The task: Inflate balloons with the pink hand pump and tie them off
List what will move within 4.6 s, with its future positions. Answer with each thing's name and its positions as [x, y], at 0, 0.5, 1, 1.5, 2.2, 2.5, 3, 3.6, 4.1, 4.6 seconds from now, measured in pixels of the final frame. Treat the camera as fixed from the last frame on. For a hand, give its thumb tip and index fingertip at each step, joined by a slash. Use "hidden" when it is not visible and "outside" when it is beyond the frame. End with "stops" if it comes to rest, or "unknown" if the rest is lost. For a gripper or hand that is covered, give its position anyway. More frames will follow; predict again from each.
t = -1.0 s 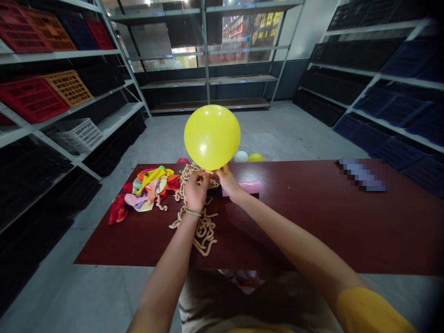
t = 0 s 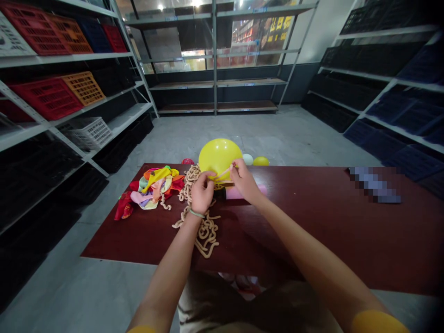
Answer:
yellow balloon: [220, 159] [227, 161] [229, 160] [235, 158] [234, 161] [235, 160] [243, 163] [241, 163] [235, 164] [229, 161]
short beige string: [223, 174] [227, 175] [222, 179] [226, 183] [221, 179] [222, 178] [225, 183] [232, 188] [228, 186] [227, 189]
left hand: [211, 182]/[215, 175] [226, 185]/[228, 186] [225, 178]/[225, 187] [230, 188]/[228, 193] [221, 180]/[224, 193] [221, 178]/[223, 192] [233, 185]/[231, 188] [237, 195]/[233, 198] [232, 191]/[230, 193] [229, 191]/[226, 191]
right hand: [231, 167]/[231, 167] [230, 164]/[228, 165] [234, 177]/[227, 173] [227, 182]/[230, 184] [227, 178]/[222, 178] [228, 177]/[227, 175] [241, 188]/[241, 190] [242, 190]/[238, 190] [238, 192]/[237, 193] [240, 189]/[238, 189]

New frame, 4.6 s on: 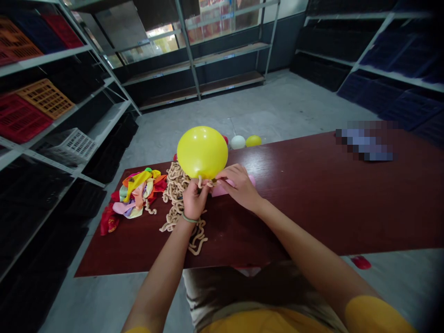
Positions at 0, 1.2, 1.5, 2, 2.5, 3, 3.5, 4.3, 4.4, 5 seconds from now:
yellow balloon: [202, 153] [199, 152] [199, 151] [204, 154] [225, 152] [215, 152] [218, 152] [223, 148] [218, 140] [220, 107]
short beige string: [205, 183] [208, 183] [209, 184] [208, 183] [211, 183] [211, 182] [210, 179] [212, 176] [216, 173] hidden
left hand: [209, 184]/[206, 184] [212, 184]/[209, 187] [214, 187]/[211, 188] [212, 185]/[209, 186] [215, 186]/[213, 188] [214, 185]/[212, 186] [208, 179]/[207, 182] [207, 177]/[205, 177] [213, 177]/[210, 171] [201, 177]/[202, 174]
right hand: [218, 180]/[217, 181] [217, 184]/[216, 184] [218, 184]/[218, 184] [220, 181]/[220, 182] [223, 181]/[221, 182] [219, 182]/[219, 183] [225, 175]/[224, 176] [225, 176]/[224, 176] [229, 173]/[225, 169] [226, 177]/[218, 173]

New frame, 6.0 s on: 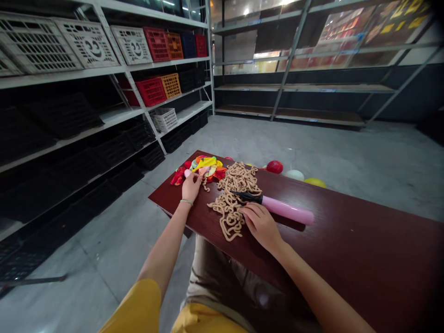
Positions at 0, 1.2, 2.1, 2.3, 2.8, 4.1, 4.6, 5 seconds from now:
pink hand pump: [276, 206] [270, 204] [273, 195] [274, 196] [273, 195] [261, 198] stops
peach balloon: [202, 172] [239, 169] [224, 170] [224, 170] [226, 171] [194, 165] [199, 159] [210, 156]
left hand: [201, 177]/[200, 179] [234, 168]/[238, 166] [231, 164]/[235, 166] [231, 164]/[234, 166] [240, 167]/[241, 171] [207, 162]/[209, 166] [219, 164]/[220, 168] [231, 168]/[232, 172]
right hand: [247, 215]/[239, 210] [271, 210]/[271, 197] [276, 203]/[280, 187] [276, 203]/[281, 187] [275, 203]/[279, 188] [272, 206]/[274, 195] stops

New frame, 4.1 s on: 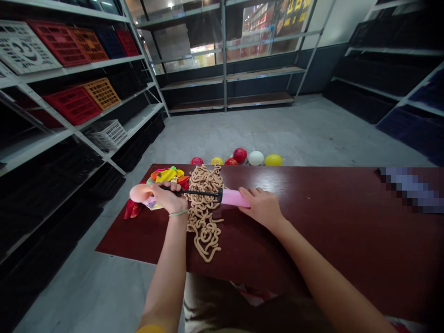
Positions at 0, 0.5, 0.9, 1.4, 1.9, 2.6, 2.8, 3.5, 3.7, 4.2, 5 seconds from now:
peach balloon: [141, 192] [145, 182] [158, 175] [146, 192] [137, 190] [132, 188] [136, 201] [163, 172] [160, 184] [161, 182] [149, 186]
left hand: [160, 181]/[163, 184] [175, 179]/[176, 183] [188, 179]/[191, 183] [175, 182]/[177, 185] [170, 180]/[172, 184] [167, 179]/[170, 184] [168, 179]/[171, 185] [196, 178]/[201, 174] [195, 177]/[196, 174] [178, 178]/[187, 182] [174, 177]/[177, 181]

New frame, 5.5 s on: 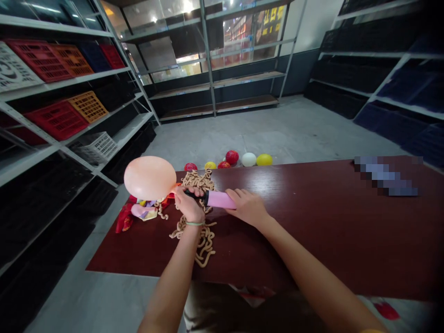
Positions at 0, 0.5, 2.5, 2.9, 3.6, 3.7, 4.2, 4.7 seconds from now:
pink hand pump: [217, 199] [219, 199] [226, 195] [222, 196] [223, 193] [227, 190] [217, 196] [214, 198]
peach balloon: [150, 179] [136, 195] hidden [137, 182] [138, 185] [123, 208] [145, 176] [131, 216]
left hand: [182, 186]/[185, 190] [173, 190]/[175, 194] unknown
right hand: [227, 207]/[228, 195] [232, 205]/[229, 191] [239, 199]/[239, 189] [235, 202]/[232, 189] [237, 199]/[234, 185] [243, 195]/[239, 182] [231, 203]/[230, 190] [229, 204]/[227, 192]

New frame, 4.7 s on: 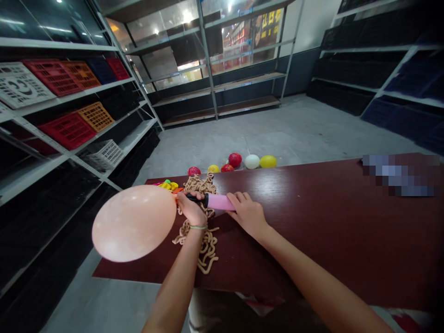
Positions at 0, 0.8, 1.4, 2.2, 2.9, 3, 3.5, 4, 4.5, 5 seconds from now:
pink hand pump: [216, 202] [216, 203] [226, 195] [224, 210] [225, 214] stops
peach balloon: [135, 222] [126, 204] [103, 225] [218, 161] [232, 163] [235, 166] [236, 172] [246, 166] [246, 163] [229, 166]
left hand: [180, 192]/[187, 195] [178, 192]/[185, 195] [145, 201]/[156, 202] [212, 194]/[213, 201] [219, 198]/[218, 203] [220, 198]/[218, 203] [219, 196]/[218, 200] [214, 193]/[216, 201] [210, 191]/[211, 189] [206, 190]/[207, 190]
right hand: [231, 208]/[229, 195] [226, 213]/[226, 197] [238, 202]/[236, 189] [235, 207]/[232, 201] [227, 202]/[204, 197] [223, 196]/[201, 192] [221, 195]/[215, 189] [225, 185]/[222, 183] [227, 184]/[216, 184] [219, 192]/[201, 189]

